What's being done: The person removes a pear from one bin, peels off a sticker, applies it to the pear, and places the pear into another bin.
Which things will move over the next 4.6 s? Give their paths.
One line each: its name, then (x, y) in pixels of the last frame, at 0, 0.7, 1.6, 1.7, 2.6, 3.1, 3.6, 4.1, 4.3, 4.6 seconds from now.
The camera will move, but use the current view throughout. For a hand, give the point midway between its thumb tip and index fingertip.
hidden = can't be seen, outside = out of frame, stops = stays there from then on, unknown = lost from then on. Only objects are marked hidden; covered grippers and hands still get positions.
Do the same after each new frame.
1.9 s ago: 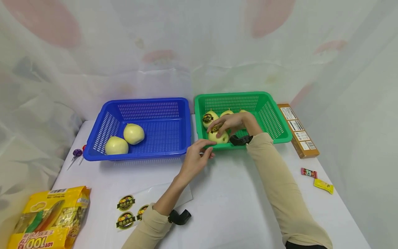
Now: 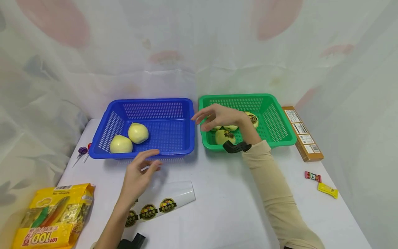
pale yellow pear: (138, 133) (138, 133) (138, 136) (140, 136) (151, 128) (203, 157) (222, 179) stops
left hand: (155, 158) (137, 155) (139, 156) (140, 157) (140, 156) (140, 157) (140, 157) (142, 179) (155, 201) (155, 203)
right hand: (193, 125) (139, 125) (128, 132) (129, 134) (139, 123) (194, 153) (212, 178) (208, 176) (174, 197) (160, 204)

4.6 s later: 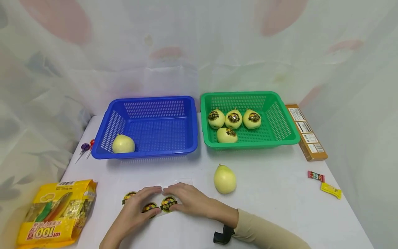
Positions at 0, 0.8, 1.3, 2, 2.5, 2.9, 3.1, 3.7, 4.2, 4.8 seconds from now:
round black and gold sticker: (169, 204) (172, 195) (175, 193) (227, 179) (224, 180) (225, 178) stops
round black and gold sticker: (150, 207) (155, 201) (154, 200) (154, 202) stops
left hand: (157, 200) (161, 193) (158, 192) (190, 188) (215, 179) stops
right hand: (161, 202) (166, 191) (171, 197) (222, 175) (219, 176) (220, 168) (218, 170) (222, 171) (223, 169) (218, 167)

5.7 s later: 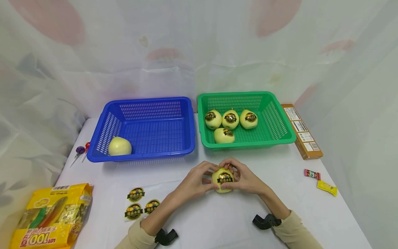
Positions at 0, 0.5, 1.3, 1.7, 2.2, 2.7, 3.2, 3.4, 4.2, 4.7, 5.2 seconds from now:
pale yellow pear: (223, 181) (223, 180) (227, 176) (248, 126) (242, 135) (239, 135) (242, 135) stops
round black and gold sticker: (225, 180) (224, 180) (231, 176) (249, 122) (240, 132) (237, 133) (243, 132) stops
left hand: (215, 180) (216, 180) (214, 148) (215, 150) (215, 151) (214, 151) (199, 162) (181, 164) (128, 159) (116, 159) (115, 158)
right hand: (216, 177) (223, 180) (222, 178) (240, 127) (233, 135) (233, 134) (240, 128) (239, 125) (151, 127) (115, 139) (111, 143)

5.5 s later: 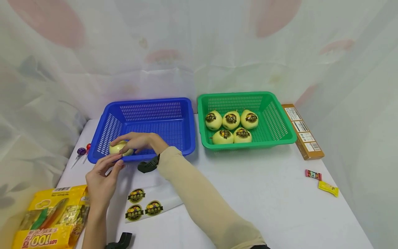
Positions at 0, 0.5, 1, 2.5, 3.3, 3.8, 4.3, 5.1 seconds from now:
pale yellow pear: (121, 148) (124, 148) (131, 147) (221, 188) stops
round black and gold sticker: (154, 207) (154, 207) (154, 207) (154, 207) (154, 207) (155, 211) (158, 203) (156, 196)
left hand: (115, 159) (115, 159) (116, 159) (130, 159) (137, 190) (144, 203) (148, 204) (142, 193)
right hand: (110, 149) (113, 149) (119, 148) (212, 186) (207, 182) (151, 208) (154, 200) (154, 194)

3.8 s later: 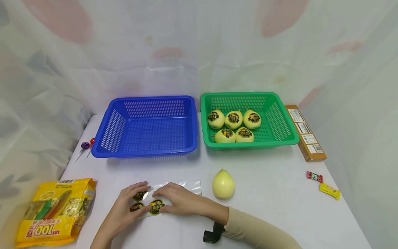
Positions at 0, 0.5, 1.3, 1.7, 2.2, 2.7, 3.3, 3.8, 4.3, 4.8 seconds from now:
white sticker backing sheet: (162, 197) (161, 196) (159, 194) (159, 191) (162, 183) stops
round black and gold sticker: (155, 207) (159, 199) (157, 192) (172, 187) (226, 181) (224, 185) (222, 184) (224, 180) stops
left hand: (146, 198) (149, 200) (144, 189) (140, 186) (146, 183) (208, 185) (216, 183) stops
right hand: (152, 204) (155, 196) (155, 190) (169, 189) (222, 178) (220, 183) (220, 183) (219, 173) (219, 170) (223, 176)

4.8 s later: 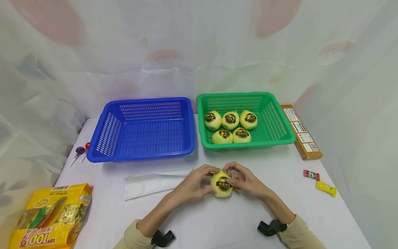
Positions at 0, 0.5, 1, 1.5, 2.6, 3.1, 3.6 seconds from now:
left hand: (214, 183) (214, 183) (214, 183) (213, 184) (209, 186) (171, 182) (163, 178)
right hand: (221, 177) (220, 175) (213, 178) (218, 176) (222, 182) (233, 173) (208, 190)

